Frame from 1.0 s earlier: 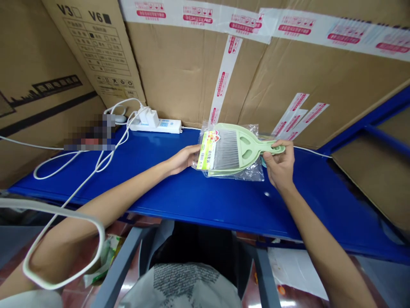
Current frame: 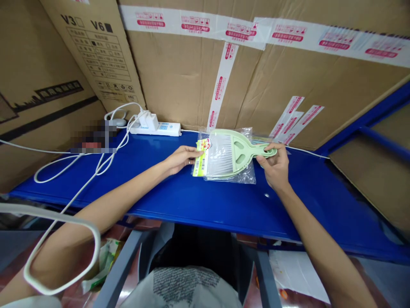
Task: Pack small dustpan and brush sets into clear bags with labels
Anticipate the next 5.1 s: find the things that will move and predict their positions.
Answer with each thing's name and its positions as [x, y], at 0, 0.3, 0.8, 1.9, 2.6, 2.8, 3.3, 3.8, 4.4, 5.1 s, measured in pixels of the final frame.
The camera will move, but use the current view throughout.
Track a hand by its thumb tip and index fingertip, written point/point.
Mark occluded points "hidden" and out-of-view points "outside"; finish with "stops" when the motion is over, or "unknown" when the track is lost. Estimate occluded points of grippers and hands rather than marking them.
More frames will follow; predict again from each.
green dustpans: [232, 157] [235, 155] [211, 168] [214, 174] [214, 174] [214, 174] [214, 174] [214, 174] [214, 174] [211, 167]
green hand brushes: [234, 153] [238, 149] [214, 164] [216, 171] [216, 171] [216, 171] [216, 171] [216, 171] [216, 171] [212, 161]
clear plastic bags: [229, 162] [225, 159] [203, 172] [207, 174] stops
yellow-green paper labels: [202, 157] [186, 135] [196, 138] [231, 161] [231, 160] [230, 160] [280, 205] stops
left hand: [207, 154]/[205, 155] [186, 131]/[184, 132] [201, 137]/[196, 140] [215, 162]/[207, 167] [214, 161]/[208, 162] [215, 161]/[209, 162] [210, 149]/[207, 155] [207, 145]/[205, 151] [195, 142]/[194, 146] [198, 152]/[196, 149]
right hand: [256, 156]/[266, 151] [259, 154]/[271, 151] [233, 173]/[240, 166] [246, 164]/[245, 156] [246, 162]/[245, 155] [247, 160]/[245, 154] [286, 190]/[281, 190] [273, 182]/[258, 174] [252, 170]/[253, 164] [236, 159]/[241, 157]

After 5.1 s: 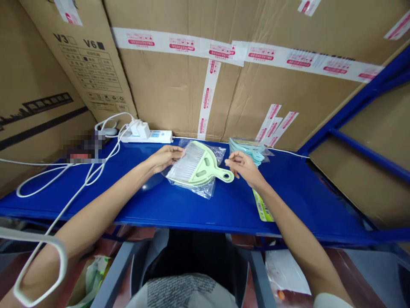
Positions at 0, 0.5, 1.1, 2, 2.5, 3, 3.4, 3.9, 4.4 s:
green dustpans: [199, 169] [200, 165] [161, 136] [217, 164] [205, 166] [185, 165] [186, 168] [196, 174] [195, 172]
green hand brushes: [199, 163] [202, 160] [162, 132] [220, 161] [208, 165] [185, 162] [187, 163] [195, 170] [196, 167]
clear plastic bags: [196, 172] [199, 171] [189, 174] [209, 166] [199, 165] [250, 141] [239, 149] [219, 164] [154, 157]
left hand: [189, 156]/[186, 154] [189, 150]/[186, 148] [155, 135]/[152, 132] [183, 141]/[184, 139] [193, 154]/[189, 157] [176, 152]/[174, 151] [181, 152]/[176, 156] [184, 134]/[189, 143] [153, 151]/[153, 138]
right hand: [224, 161]/[229, 159] [228, 156]/[226, 163] [213, 167]/[211, 170] [237, 158]/[232, 154] [229, 161]/[225, 156] [273, 140]/[280, 136] [261, 144]/[273, 133] [240, 152]/[235, 150] [214, 176]/[209, 159]

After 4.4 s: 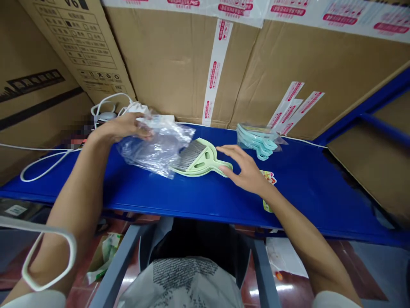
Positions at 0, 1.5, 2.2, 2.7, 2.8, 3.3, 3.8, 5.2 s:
green dustpans: [199, 163] [209, 156] [209, 157] [206, 154] [207, 153] [204, 149] [172, 98] [218, 148]
green hand brushes: [200, 157] [209, 151] [210, 151] [207, 145] [208, 142] [208, 141] [211, 153] [245, 129]
clear plastic bags: [156, 145] [137, 146] stops
left hand: [155, 138]/[154, 124] [167, 140]/[164, 125] [199, 153]/[201, 148] [199, 159]/[197, 131] [198, 157]/[192, 122] [186, 132]/[183, 133] [148, 106]/[147, 107] [227, 183]/[218, 171]
right hand: [220, 167]/[214, 148] [220, 172]/[224, 168] [222, 159]/[221, 152] [213, 158]/[212, 154] [211, 155]/[214, 152] [214, 156]/[216, 154] [216, 166]/[214, 164] [243, 141]/[247, 146]

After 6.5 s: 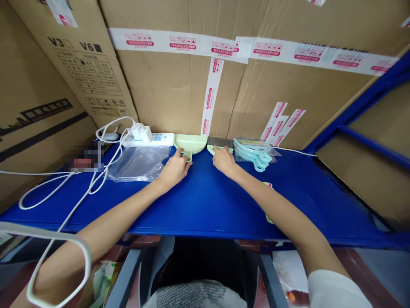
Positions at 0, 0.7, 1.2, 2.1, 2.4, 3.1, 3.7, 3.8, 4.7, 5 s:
blue dustpan and brush sets with clear bags: [253, 152] [253, 152] [250, 151] [252, 150] [254, 148] [226, 157] [226, 154] [224, 154] [222, 159] [222, 158]
left hand: [190, 161]/[187, 163] [191, 162]/[189, 158] [189, 162]/[189, 159] [219, 177]/[223, 170] [212, 169]/[216, 169] [200, 143]/[203, 148] [195, 139]/[202, 146] [199, 142]/[203, 149] [198, 149]/[199, 151] [200, 146]/[199, 150]
right hand: [216, 156]/[215, 150] [215, 159]/[217, 149] [253, 157]/[266, 152] [255, 159]/[263, 149] [265, 150]/[266, 147] [250, 161]/[261, 157] [250, 158]/[262, 154] [249, 159]/[260, 155] [245, 163]/[256, 161] [245, 164]/[256, 161]

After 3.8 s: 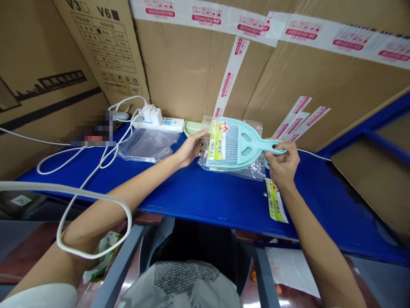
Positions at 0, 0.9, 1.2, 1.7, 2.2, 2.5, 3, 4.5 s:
blue dustpan and brush sets with clear bags: [238, 145] [234, 150] [234, 149] [234, 149] [241, 144] [246, 141] [243, 146] [221, 187]
yellow-green paper labels: [218, 139] [214, 149] [213, 150] [213, 148] [216, 145] [220, 138] [215, 144] [220, 182]
left hand: [212, 131]/[215, 138] [209, 138]/[210, 140] [212, 134]/[210, 139] [214, 136]/[215, 140] [215, 135]/[216, 141] [216, 135]/[213, 146] [215, 140]/[214, 138] [231, 175]/[235, 150]
right hand: [263, 154]/[275, 151] [258, 157]/[270, 156] [258, 158]/[270, 156] [259, 157]/[272, 157] [266, 155]/[279, 152] [272, 150]/[284, 150] [269, 155]/[282, 152] [240, 168]/[236, 155]

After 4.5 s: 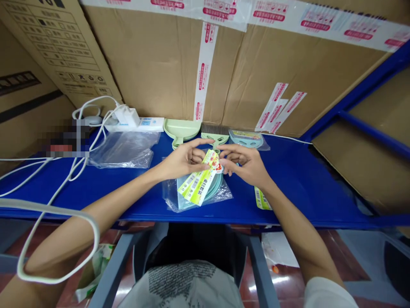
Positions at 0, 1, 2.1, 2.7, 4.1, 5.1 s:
yellow-green paper labels: [263, 196] [263, 196] [263, 196] [263, 196] [258, 190] [254, 187]
yellow-green paper labels: [201, 178] [211, 153] [261, 187] [266, 190] [257, 185] [254, 184]
left hand: [212, 170]/[216, 143] [209, 161]/[216, 144] [201, 148]/[205, 144] [201, 150]/[204, 147] [198, 150]/[202, 149] [182, 141]/[190, 141]
right hand: [219, 162]/[215, 148] [230, 148]/[229, 141] [265, 172]/[258, 171] [254, 181]/[257, 173] [248, 177]/[252, 166] [219, 153]/[225, 156]

